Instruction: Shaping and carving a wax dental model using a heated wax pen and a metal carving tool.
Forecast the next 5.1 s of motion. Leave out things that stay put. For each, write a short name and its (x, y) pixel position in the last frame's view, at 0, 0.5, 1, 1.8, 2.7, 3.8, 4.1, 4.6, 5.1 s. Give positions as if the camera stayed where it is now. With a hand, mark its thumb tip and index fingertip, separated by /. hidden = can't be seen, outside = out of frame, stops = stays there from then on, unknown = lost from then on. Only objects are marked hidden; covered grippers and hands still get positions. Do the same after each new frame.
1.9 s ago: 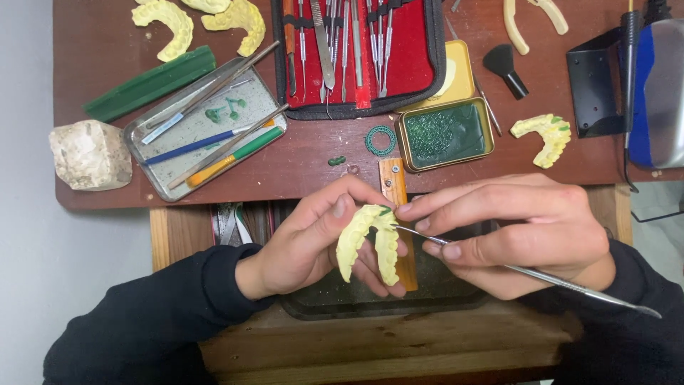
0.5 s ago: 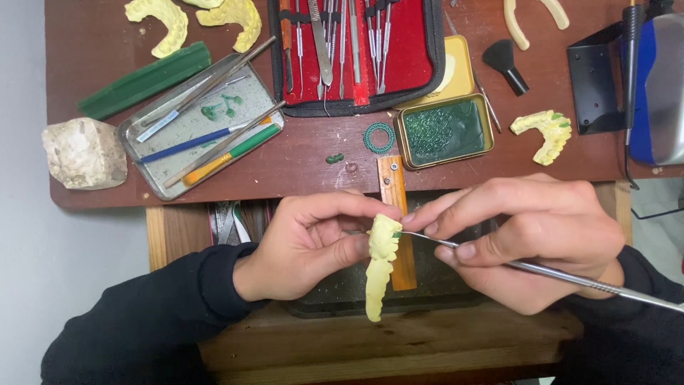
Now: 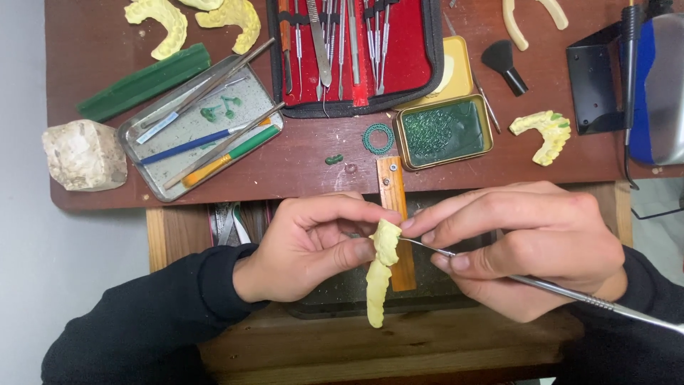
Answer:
metal wax carver with spoon tip: (543, 284) (546, 297) (546, 309) (546, 284) (576, 252) (520, 292) (512, 298) (500, 300) (483, 310)
left hand: (373, 249)/(394, 217) (372, 252)/(391, 219) (377, 259)/(393, 225) (374, 255)/(393, 222) (376, 258)/(392, 219) (368, 256)/(375, 218) (367, 258)/(373, 219) (369, 259)/(371, 221) (368, 261)/(367, 222)
right hand: (430, 259)/(461, 271) (430, 257)/(458, 272) (432, 265)/(459, 281) (434, 260)/(460, 274) (476, 243)/(469, 233) (418, 273)/(452, 279) (421, 266)/(450, 277) (427, 270)/(442, 272) (431, 284)/(420, 255)

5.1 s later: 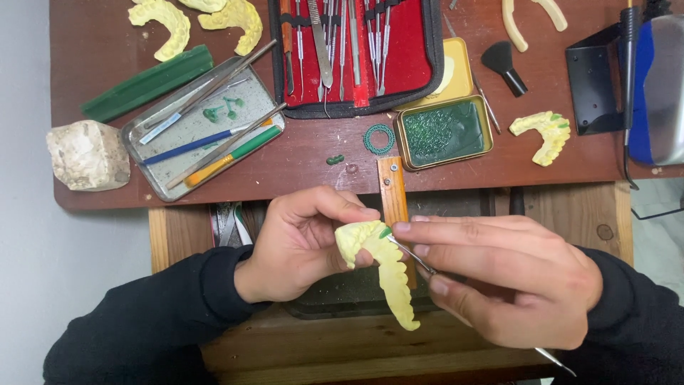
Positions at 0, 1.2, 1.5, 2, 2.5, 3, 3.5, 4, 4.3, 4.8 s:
yellow plaster dental arch model: (383, 253) (382, 257) (381, 257) (382, 261) (380, 260) (382, 264) (377, 270) (382, 263) stops
small green wax tooth cap: (385, 232) (386, 238) (387, 239) (387, 245) (386, 242) (386, 244) (385, 253) (387, 243) stops
metal wax carver with spoon tip: (483, 308) (491, 307) (490, 306) (497, 311) (488, 308) (506, 309) (518, 315) (485, 326) (480, 325) (496, 323)
left hand: (369, 260)/(368, 221) (372, 270)/(366, 229) (371, 273)/(366, 233) (371, 276)/(366, 237) (371, 275)/(365, 236) (370, 272)/(368, 232) (362, 264)/(371, 234) (362, 262)/(373, 228) stops
right hand: (432, 283)/(421, 254) (431, 283)/(424, 263) (422, 278)/(433, 277) (420, 277)/(436, 288) (422, 276)/(434, 282) (427, 279)/(441, 278) (430, 282)/(451, 292) (435, 296)/(424, 264) (434, 294)/(420, 261) (438, 293)/(437, 279)

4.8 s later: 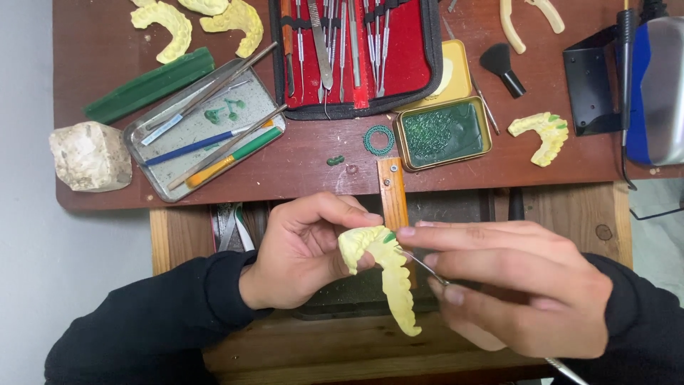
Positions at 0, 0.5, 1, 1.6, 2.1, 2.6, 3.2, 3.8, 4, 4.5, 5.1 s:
yellow plaster dental arch model: (385, 257) (367, 264) (375, 286) (376, 295) (377, 297) (377, 297) (377, 298) (374, 298) (372, 299) (357, 282) (333, 178)
small green wax tooth cap: (389, 237) (405, 254) (409, 264) (407, 270) hidden hidden hidden hidden (408, 277) (444, 307) (432, 306)
metal wax carver with spoon tip: (498, 320) (488, 270) (477, 281) (479, 285) (481, 287) (482, 289) (482, 291) (483, 291) (489, 294) (549, 268) (555, 282)
left hand: (368, 259)/(373, 223) (377, 255)/(392, 240) (381, 280)/(396, 259) (386, 276)/(393, 266) (380, 281)/(393, 269) (375, 282)/(393, 272) (376, 282)/(392, 271) (377, 280)/(389, 269) (377, 281)/(387, 269) (365, 269)/(370, 252) (333, 172)/(339, 161)
right hand: (440, 291)/(439, 277) (398, 261)/(472, 261) (405, 271)/(464, 276) (399, 277)/(463, 284) (399, 281)/(459, 284) (400, 284)/(462, 287) (401, 283)/(464, 288) (401, 282)/(468, 289) (402, 283)/(475, 292) (431, 317)/(540, 267) (417, 307)/(528, 296)

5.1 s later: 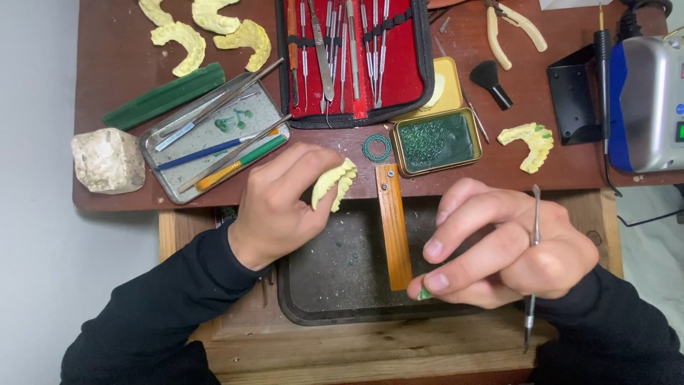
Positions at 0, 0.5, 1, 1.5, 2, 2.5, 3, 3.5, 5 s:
yellow plaster dental arch model: (335, 180) (326, 167) (318, 160) (311, 162) stops
small green wax tooth cap: (424, 293) (440, 269) (448, 223) (415, 238) (385, 256) (379, 260) (371, 246) (366, 239) hidden
metal wax carver with spoon tip: (533, 267) (546, 252) (546, 216) (510, 219) (477, 219) (475, 223) (488, 122) (354, 60) hidden
left hand: (335, 174)/(341, 164) (319, 163)/(324, 156) (314, 148)/(305, 153) (352, 180)/(346, 163) (380, 259)/(385, 242) (387, 267)/(382, 250) (372, 250)/(372, 239) (376, 247)/(357, 243) (378, 238)/(374, 237)
right hand: (411, 295)/(510, 281) (429, 272)/(516, 264) (445, 231)/(522, 219) (420, 244)/(489, 219) (392, 258)/(443, 215) (386, 251)/(434, 215) (405, 75)/(439, 74) (359, 12)/(367, 28) (360, 70)/(368, 69)

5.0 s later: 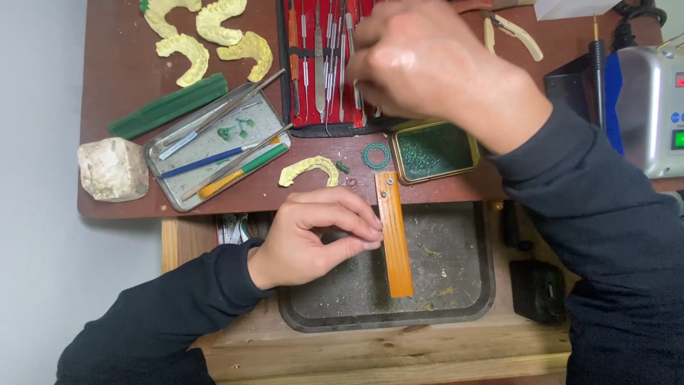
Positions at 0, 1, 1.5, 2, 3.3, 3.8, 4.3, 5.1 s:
small green wax tooth cap: hidden (362, 246) (360, 243) (357, 253) (358, 265) stops
metal carver with thin pointed blade: hidden (358, 38) (521, 183) (492, 274) (495, 296) (496, 297) (495, 297) (497, 287)
left hand: (378, 242)/(375, 241) (368, 265)/(355, 241) (368, 261)/(354, 232) (366, 269)/(349, 240) (365, 279)/(351, 259) (367, 283)/(350, 262) (366, 282)/(350, 264) (365, 274)/(356, 257)
right hand: (360, 77)/(368, 77) (348, 30)/(365, 33) (424, 168)/(442, 147) (405, 274)/(435, 263) (397, 278)/(432, 277) (394, 279)/(429, 277) (397, 280)/(432, 279) (405, 275)/(443, 273)

